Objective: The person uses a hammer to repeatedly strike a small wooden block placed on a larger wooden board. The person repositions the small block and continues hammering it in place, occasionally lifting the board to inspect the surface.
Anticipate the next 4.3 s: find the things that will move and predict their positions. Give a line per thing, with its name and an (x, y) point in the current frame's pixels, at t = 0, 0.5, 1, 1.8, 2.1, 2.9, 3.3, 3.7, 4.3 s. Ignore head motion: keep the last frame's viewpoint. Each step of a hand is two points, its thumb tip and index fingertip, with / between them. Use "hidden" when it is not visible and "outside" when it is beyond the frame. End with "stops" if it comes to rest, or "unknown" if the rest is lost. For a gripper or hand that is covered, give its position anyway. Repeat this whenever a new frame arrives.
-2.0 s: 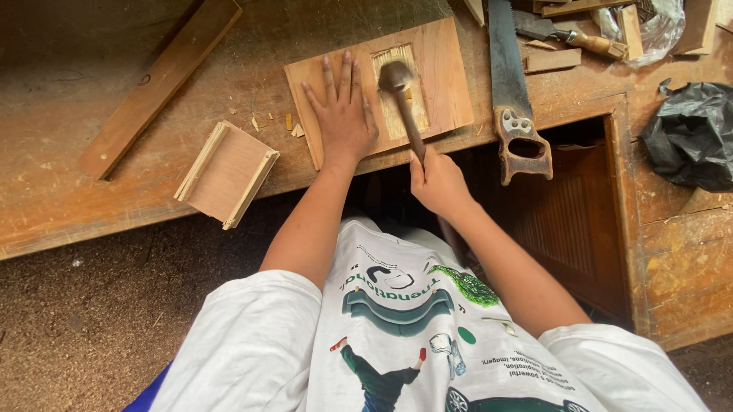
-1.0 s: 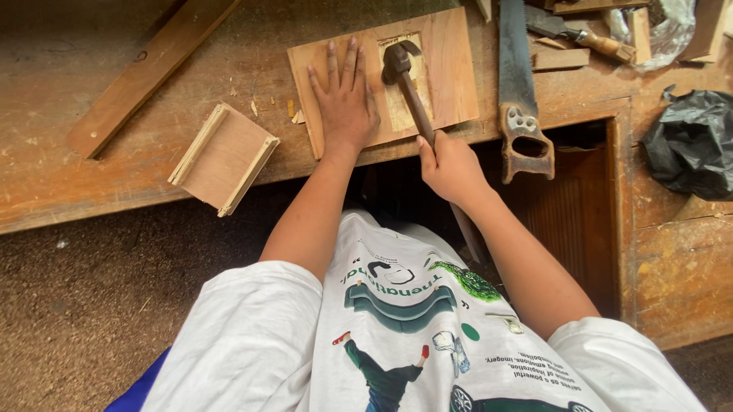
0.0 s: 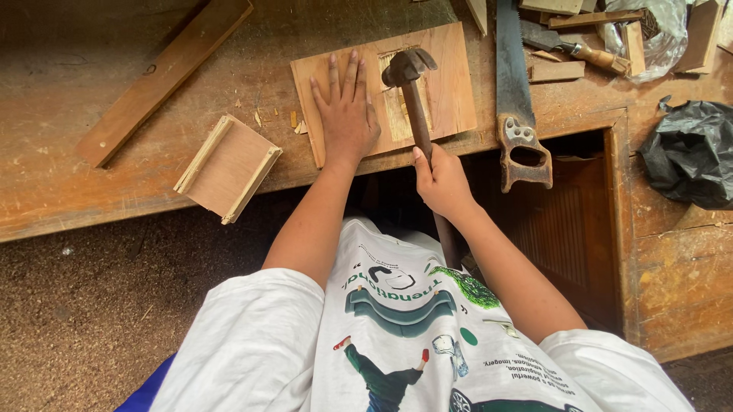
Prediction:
claw hammer with wooden handle: (421, 135) (423, 140) (431, 140) (446, 135) (456, 135) (531, 126) (548, 119) (556, 116) (426, 128)
plywood board with chiseled recess: (384, 93) (384, 93) (384, 93) (384, 93) (384, 93) (419, 87) (444, 97) (395, 81) (376, 81)
small wooden block: hidden hidden hidden hidden hidden hidden (458, 121) (404, 83) (387, 76)
left hand: (366, 102)/(360, 61) (366, 101)/(362, 61) (383, 90)/(367, 62) (384, 88)/(371, 67) (409, 163)/(393, 79) (414, 73)/(392, 74) (433, 69)/(403, 86) (350, 52)/(345, 73) (385, 92)/(386, 66)
right hand: (416, 149)/(421, 163) (418, 154)/(428, 170) (424, 153)/(422, 172) (440, 147)/(438, 170) (450, 144)/(449, 169) (513, 144)/(497, 161) (533, 140)/(507, 148) (526, 127)/(516, 137) (421, 154)/(430, 148)

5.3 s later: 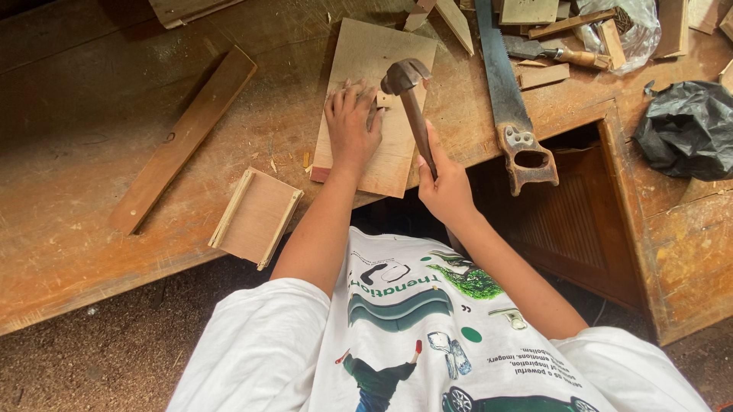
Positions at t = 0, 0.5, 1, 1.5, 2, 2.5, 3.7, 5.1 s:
claw hammer with wooden handle: (421, 137) (417, 137) (422, 132) (425, 142) (451, 142) (464, 146) (437, 149) (447, 158)
plywood board with chiseled recess: (374, 108) (374, 108) (374, 108) (374, 108) (372, 114) (377, 93) (376, 106) (374, 101)
small wooden block: (385, 100) (385, 100) (385, 100) (385, 100) (385, 100) (372, 80) hidden hidden
left hand: (382, 114)/(374, 90) (380, 114)/(373, 91) (380, 113)/(372, 91) (383, 114)/(370, 89) (416, 192)/(394, 126) (398, 163)/(407, 94) (360, 130)/(356, 97) (345, 123)/(339, 92)
right hand: (419, 162)/(429, 121) (416, 161)/(423, 119) (421, 157)/(429, 115) (423, 159)/(429, 119) (444, 151)/(460, 118) (455, 158)/(472, 126) (432, 168)/(445, 134) (442, 182)/(457, 144)

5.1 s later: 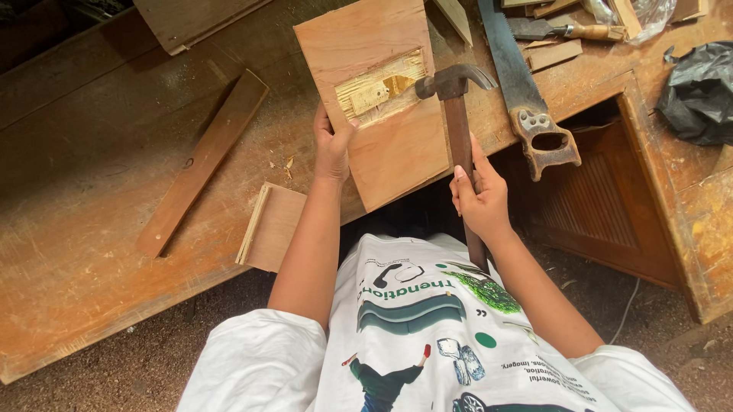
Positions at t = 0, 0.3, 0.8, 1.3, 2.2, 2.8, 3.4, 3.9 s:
claw hammer with wooden handle: (460, 147) (462, 145) (464, 124) (486, 130) (482, 139) (473, 139) (460, 141) (461, 142)
plywood board with chiseled recess: (380, 97) (380, 92) (396, 78) (344, 51) (370, 67) stops
small wooden block: hidden hidden hidden (395, 106) (395, 110) (370, 85) (375, 71) (386, 58)
left hand: (354, 123)/(346, 92) (354, 122)/(350, 87) (396, 81)/(374, 33) (361, 81)/(370, 23) (399, 128)/(395, 128) (368, 77)/(368, 74) (382, 78)/(377, 68) (384, 55)/(380, 63)
right hand: (457, 172)/(469, 132) (459, 171)/(472, 131) (460, 150)/(471, 108) (478, 143)/(493, 110) (475, 150)/(487, 119) (467, 152)/(476, 119) (454, 155)/(462, 123) (456, 155)/(464, 124)

